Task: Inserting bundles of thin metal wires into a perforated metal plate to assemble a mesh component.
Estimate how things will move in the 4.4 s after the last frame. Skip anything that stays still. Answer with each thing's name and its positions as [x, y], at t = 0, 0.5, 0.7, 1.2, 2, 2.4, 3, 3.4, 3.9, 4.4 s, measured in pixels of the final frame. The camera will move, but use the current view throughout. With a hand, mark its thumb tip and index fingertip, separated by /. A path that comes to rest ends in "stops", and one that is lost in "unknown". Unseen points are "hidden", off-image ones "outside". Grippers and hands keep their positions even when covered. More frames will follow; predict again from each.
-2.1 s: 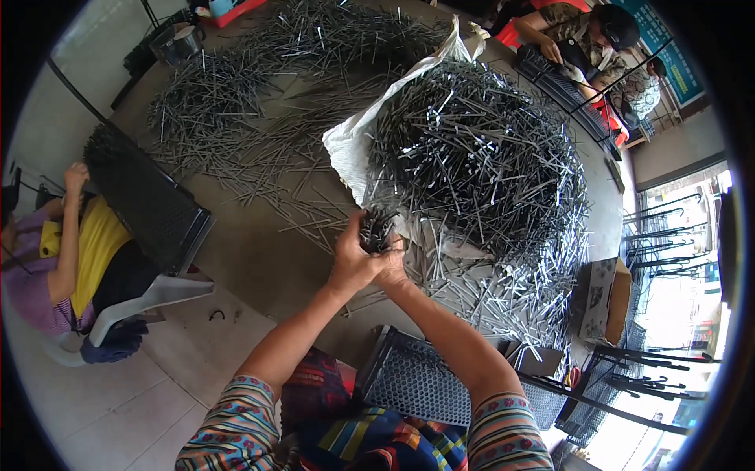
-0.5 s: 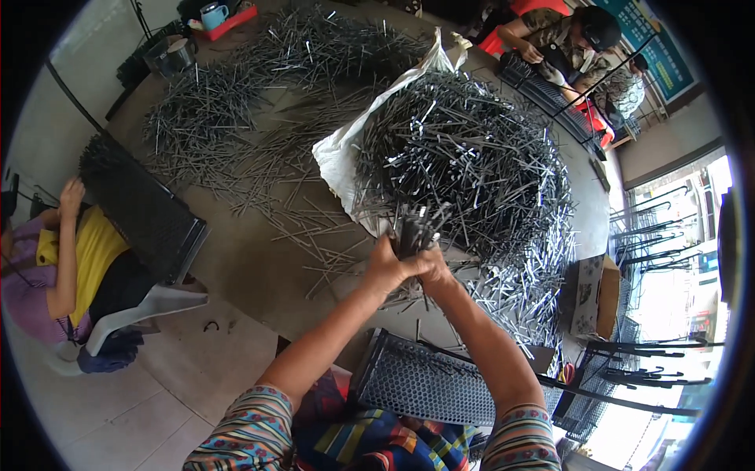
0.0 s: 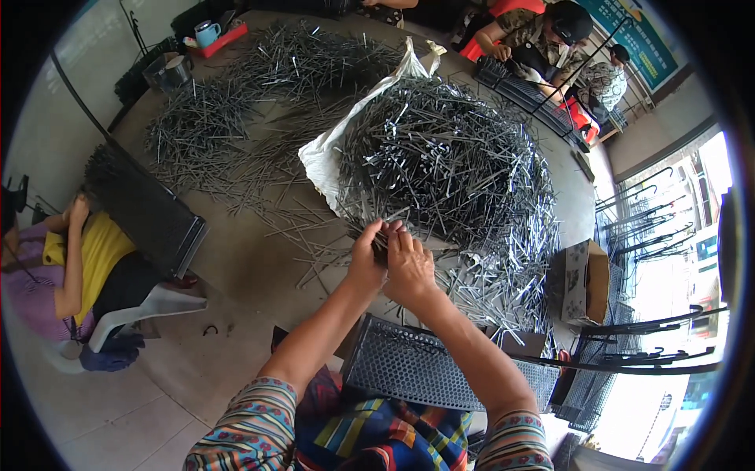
bundle of thin metal wires: [380, 244] [388, 240] [391, 244] [381, 243] [352, 243] [347, 265] [343, 264] [350, 276] [355, 280] [354, 286]
left hand: [377, 221]/[389, 225] [393, 221]/[384, 215] [403, 229]/[391, 219] [389, 231]/[389, 227] [366, 247]/[364, 224] [362, 285]/[360, 273] [359, 283]/[357, 268] [363, 288]/[360, 278] [368, 294]/[363, 275] [370, 286]/[361, 274]
right hand: [389, 270]/[396, 232] [402, 264]/[417, 238] [427, 243]/[417, 240] [418, 238]/[404, 240] [395, 241]/[370, 238] [343, 251]/[343, 235] [332, 258]/[343, 229] [360, 250]/[355, 230] [364, 252]/[341, 264] [366, 252]/[342, 261]

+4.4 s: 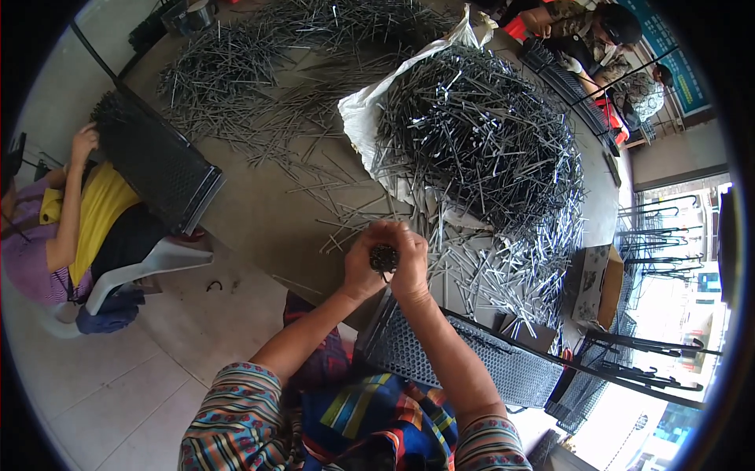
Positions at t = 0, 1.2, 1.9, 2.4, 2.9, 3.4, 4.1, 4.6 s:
bundle of thin metal wires: [383, 258] [390, 255] [424, 384] [408, 396] [401, 386] [400, 384] [414, 380] [415, 378]
left hand: [398, 259]/[390, 245] [396, 248]/[403, 239] [434, 399]/[441, 389] [414, 408]/[425, 395] [415, 397]/[417, 383] [412, 399]/[413, 389] [429, 390]/[429, 385] [428, 389]/[428, 384]
right hand: [404, 224]/[375, 230] [448, 246]/[423, 241] [419, 415]/[457, 381] [448, 387]/[443, 372] [447, 378]/[453, 379] [478, 356]/[485, 352] [483, 336]/[487, 339] [480, 338]/[485, 340]

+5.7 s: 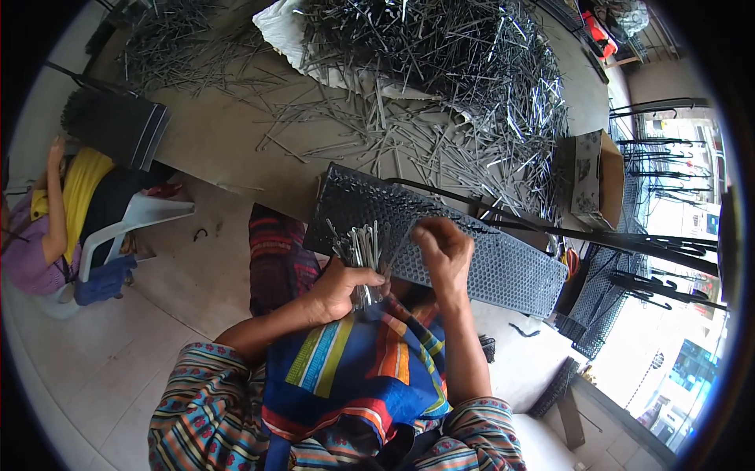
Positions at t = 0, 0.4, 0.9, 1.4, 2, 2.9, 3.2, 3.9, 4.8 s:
bundle of thin metal wires: [363, 261] [375, 257] [373, 255] [370, 260] [375, 258] [381, 263] stops
left hand: [379, 280]/[386, 265] [392, 275]/[396, 258] [389, 270]/[389, 259] [388, 274]/[387, 259] [390, 274]/[391, 260] [396, 283]/[400, 259] [395, 279]/[396, 262] [397, 274]/[400, 263] [400, 275]/[400, 268]
right hand: [422, 231]/[424, 227] [420, 237]/[425, 224] [453, 219]/[455, 218] [445, 217]/[444, 215] [457, 220]/[456, 218] [412, 245]/[411, 241] [458, 227]/[458, 231] [458, 223]/[459, 220] [433, 215]/[434, 211]

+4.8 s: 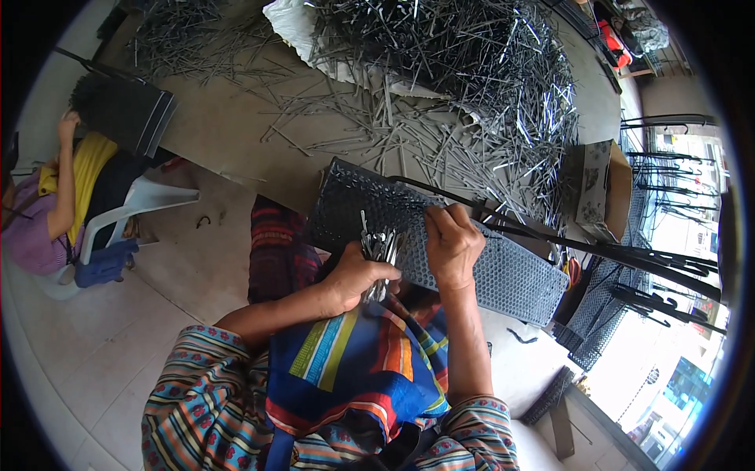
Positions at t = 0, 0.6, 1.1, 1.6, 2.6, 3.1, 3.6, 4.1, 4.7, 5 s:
bundle of thin metal wires: [377, 263] [384, 267] [383, 258] [388, 263] [391, 268] [387, 265] [389, 262] [392, 262] [387, 267] [389, 275]
left hand: [397, 274]/[397, 267] [401, 283]/[407, 264] [399, 272]/[398, 264] [405, 274]/[405, 264] [410, 282]/[414, 262] [400, 279]/[401, 268] [403, 274]/[404, 265] [406, 275]/[411, 258] [402, 278]/[409, 260] [400, 287]/[405, 276]
right hand: [434, 216]/[434, 212] [418, 254]/[421, 250] [474, 237]/[480, 240] [455, 225]/[458, 223] [422, 257]/[426, 246] [484, 248]/[489, 249] [470, 236]/[472, 234] [429, 250]/[433, 244] [423, 257]/[422, 259] [458, 258]/[456, 259]

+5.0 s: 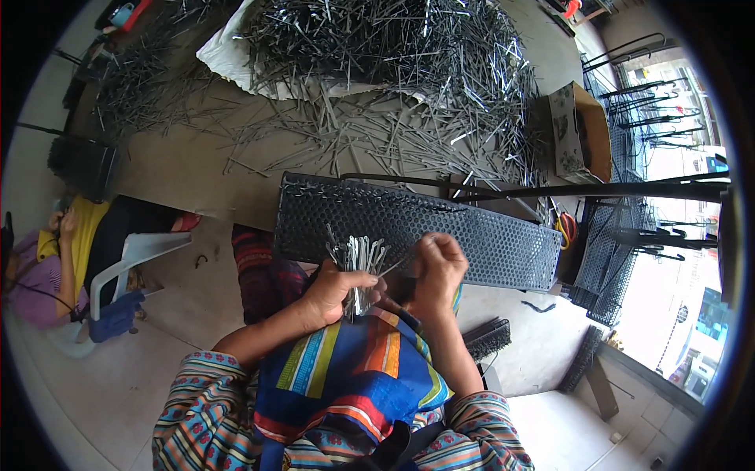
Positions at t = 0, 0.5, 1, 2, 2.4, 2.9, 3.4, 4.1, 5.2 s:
bundle of thin metal wires: [360, 271] [363, 258] [363, 260] [362, 260] [368, 261] [369, 262] [373, 263] [375, 262] [380, 266]
left hand: [373, 280]/[377, 269] [383, 266]/[381, 259] [382, 268]/[381, 253] [380, 267]/[381, 256] [387, 267]/[385, 261] [389, 270]/[387, 259] [389, 274]/[392, 255] [396, 271]/[395, 261] [401, 273]/[402, 261]
right hand: [427, 239]/[425, 241] [428, 212]/[432, 211] [410, 212]/[412, 206] [436, 231]/[443, 229] [438, 216]/[441, 214] [427, 207]/[430, 201] [405, 243]/[403, 240] [434, 213]/[433, 207] [406, 251]/[410, 247]

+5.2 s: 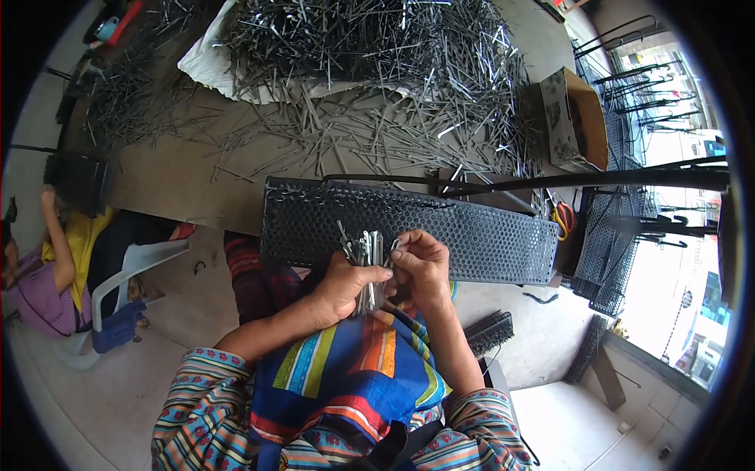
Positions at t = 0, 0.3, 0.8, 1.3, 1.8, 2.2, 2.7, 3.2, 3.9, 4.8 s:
bundle of thin metal wires: [368, 266] [360, 262] [357, 267] [360, 270] [362, 268] [359, 266] [363, 272] [353, 276] [353, 278] [318, 295]
left hand: [390, 273]/[391, 260] [373, 266]/[375, 254] [374, 273]/[374, 267] [377, 276]/[378, 271] [377, 275]/[379, 266] [375, 274]/[379, 265] [382, 280]/[382, 270] [374, 283]/[375, 272] [370, 288]/[374, 280] [330, 315]/[333, 294]
right hand: [394, 250]/[398, 246] [416, 240]/[417, 238] [448, 212]/[452, 220] [445, 206]/[452, 211] [423, 224]/[427, 212] [436, 233]/[440, 234] [451, 212]/[452, 211] [448, 207]/[448, 202] [432, 225]/[432, 211] [325, 204]/[325, 200]

